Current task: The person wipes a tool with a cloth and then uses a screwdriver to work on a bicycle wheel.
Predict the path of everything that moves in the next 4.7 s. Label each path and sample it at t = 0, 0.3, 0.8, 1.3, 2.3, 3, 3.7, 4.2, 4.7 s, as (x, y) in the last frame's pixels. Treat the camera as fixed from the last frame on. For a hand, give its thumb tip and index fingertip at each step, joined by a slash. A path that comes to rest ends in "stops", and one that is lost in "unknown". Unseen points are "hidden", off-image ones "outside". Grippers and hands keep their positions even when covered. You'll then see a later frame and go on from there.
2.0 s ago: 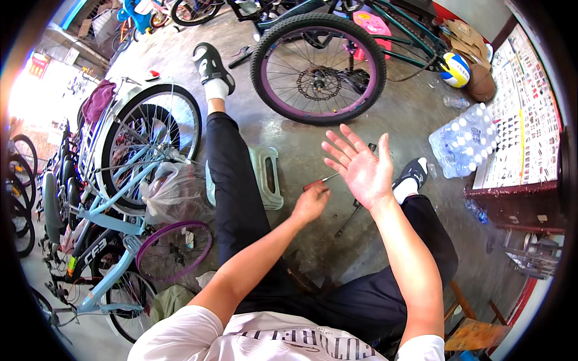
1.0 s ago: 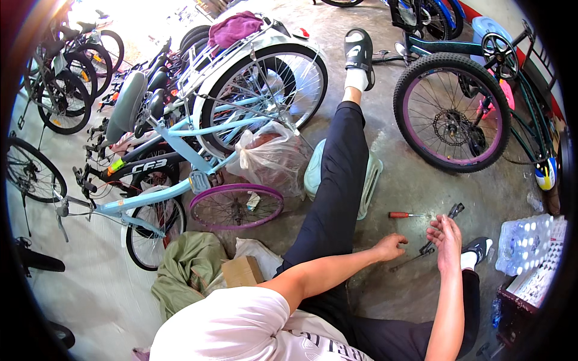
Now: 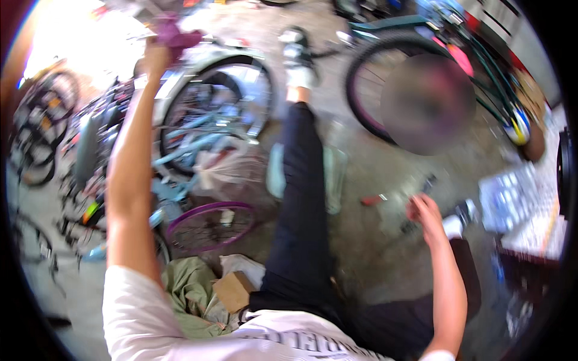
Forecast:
magenta cloth: (175, 38) (307, 126) (375, 178) (373, 177) (388, 164) (389, 167) (385, 158) (379, 155) (384, 153)
black kickstand-like metal tool: (421, 199) (421, 199) (421, 199) (422, 200) (410, 221) (408, 228) (410, 220) (412, 214) (417, 211)
left hand: (168, 45)/(165, 37) (288, 120)/(286, 104) (371, 164)/(370, 156) (367, 167)/(368, 160) (397, 170)/(385, 153) (384, 174)/(384, 155) (390, 151)/(388, 146) (387, 158)/(382, 145) (392, 155)/(391, 140)
right hand: (414, 196)/(410, 201) (427, 209)/(424, 214) (414, 207)/(419, 212) (416, 192)/(420, 194) (394, 204)/(398, 189) (394, 203)/(399, 189) (400, 200)/(405, 187) (402, 197)/(408, 187) (407, 194)/(410, 182)

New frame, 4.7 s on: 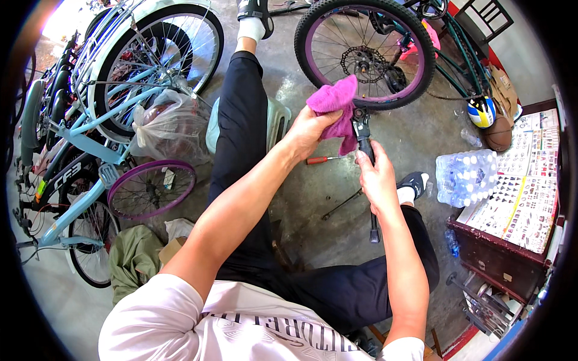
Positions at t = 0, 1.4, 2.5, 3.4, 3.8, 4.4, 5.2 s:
magenta cloth: (335, 106) (347, 110) (327, 128) (346, 119) (337, 127) (336, 118) (354, 179)
black kickstand-like metal tool: (368, 173) (366, 182) (382, 174) (378, 166) (371, 171) (371, 173) (404, 173)
left hand: (344, 110)/(345, 95) (358, 124)/(353, 118) (334, 128)/(335, 128) (361, 134)/(364, 127) (348, 131)/(352, 126) (349, 121)/(350, 114) (359, 181)/(367, 179)
right hand: (358, 155)/(363, 144) (356, 156)/(363, 143) (397, 144)/(374, 135) (393, 148)/(371, 141) (382, 152)/(368, 155) (380, 149)/(362, 147) (431, 144)/(417, 131)

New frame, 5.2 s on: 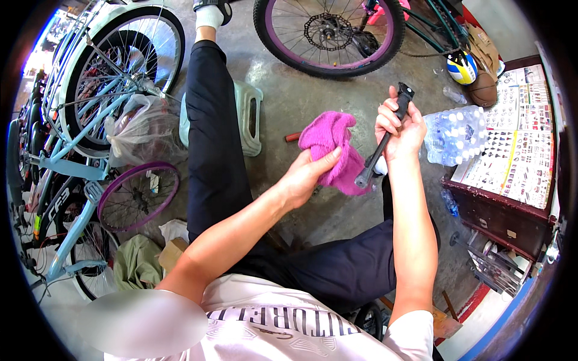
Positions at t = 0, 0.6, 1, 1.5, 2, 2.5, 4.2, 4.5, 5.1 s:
magenta cloth: (332, 148) (328, 157) (330, 149) (335, 150) (328, 88) (333, 75) (66, 43) stops
black kickstand-like metal tool: (387, 134) (387, 135) (383, 126) (382, 118) (374, 126) (360, 153) (418, 101) (435, 138) (465, 155)
left hand: (338, 148)/(347, 146) (328, 152)/(336, 146) (337, 151)/(341, 145) (336, 155)/(341, 148) (348, 102)/(344, 93) (341, 85)/(332, 77) (128, 79)/(113, 56) (304, 188)/(311, 178) (295, 203)/(295, 197)
right hand: (411, 101)/(394, 89) (412, 106)/(400, 98) (409, 91)/(402, 90) (398, 94)/(389, 89) (381, 101)/(374, 91) (349, 119)/(342, 110) (423, 86)/(417, 80) (432, 121)/(431, 124) (455, 151)/(451, 153)

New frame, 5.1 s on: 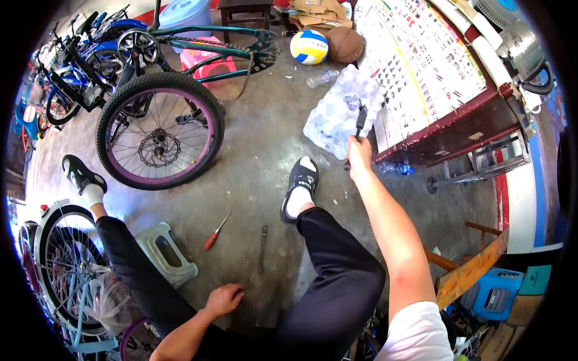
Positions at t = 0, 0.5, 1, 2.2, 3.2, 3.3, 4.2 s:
black kickstand-like metal tool: (357, 135) (360, 123) (362, 117) (369, 104) stops
left hand: (243, 295)/(242, 290) (222, 292)/(221, 285) (225, 299)/(225, 292) (241, 294)/(240, 286) (217, 256)/(218, 248) (212, 255)/(213, 248) (124, 115)/(111, 92)
right hand: (350, 137)/(348, 142) (358, 133)/(367, 133) (361, 131)/(359, 136) (335, 130)/(337, 127) (216, 264)/(208, 245) (213, 266)/(206, 248) (209, 259)/(202, 242)

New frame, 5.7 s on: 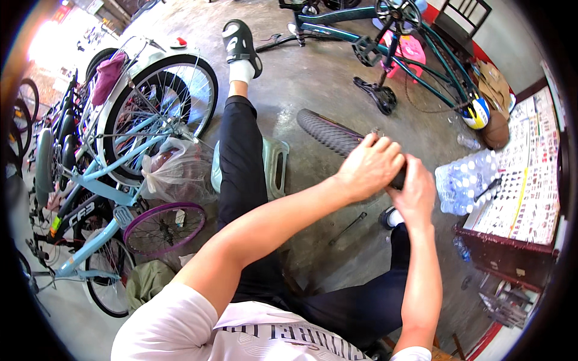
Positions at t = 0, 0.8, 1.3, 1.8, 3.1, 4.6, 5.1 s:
purple-rimmed wheel with knobby tire: (350, 149) (382, 148) (360, 141) (357, 146) (376, 149) (372, 131) (375, 132)
left hand: (389, 170)/(393, 160) (326, 126)/(339, 130) (390, 175)/(407, 166) (307, 133)/(296, 119) (349, 123)/(357, 98) (317, 238)/(316, 233) (305, 238)/(306, 223)
right hand: (389, 183)/(405, 158) (423, 171)/(431, 155) (406, 179)/(429, 139) (395, 157)/(412, 138) (398, 156)/(417, 130) (406, 145)/(425, 118) (409, 153)/(428, 126)

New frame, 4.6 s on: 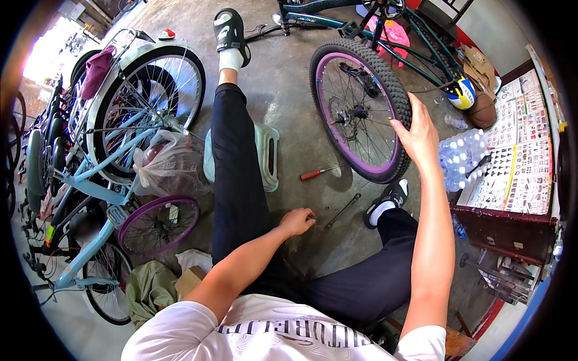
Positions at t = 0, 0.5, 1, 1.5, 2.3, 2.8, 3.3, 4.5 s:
red-handled screwdriver: (318, 172) (318, 172) (318, 172) (323, 201) (313, 144) (339, 139) (352, 170) (361, 156)
purple-rimmed wheel with knobby tire: (360, 112) (364, 111) (368, 110) (372, 116) (373, 120) (372, 123) (377, 137) (379, 134)
left hand: (312, 222)/(311, 217) (301, 223)/(300, 209) (303, 193)/(313, 183) (327, 196)/(327, 193) (323, 141)/(328, 147) (358, 145)/(362, 153) (376, 172)/(377, 176) (387, 162)/(387, 166)
right hand: (395, 121)/(411, 94) (398, 128)/(415, 101) (401, 148)/(421, 121) (400, 147)/(424, 122) (397, 124)/(411, 117) (401, 134)/(414, 130) (407, 170)/(423, 159) (410, 167)/(424, 156)

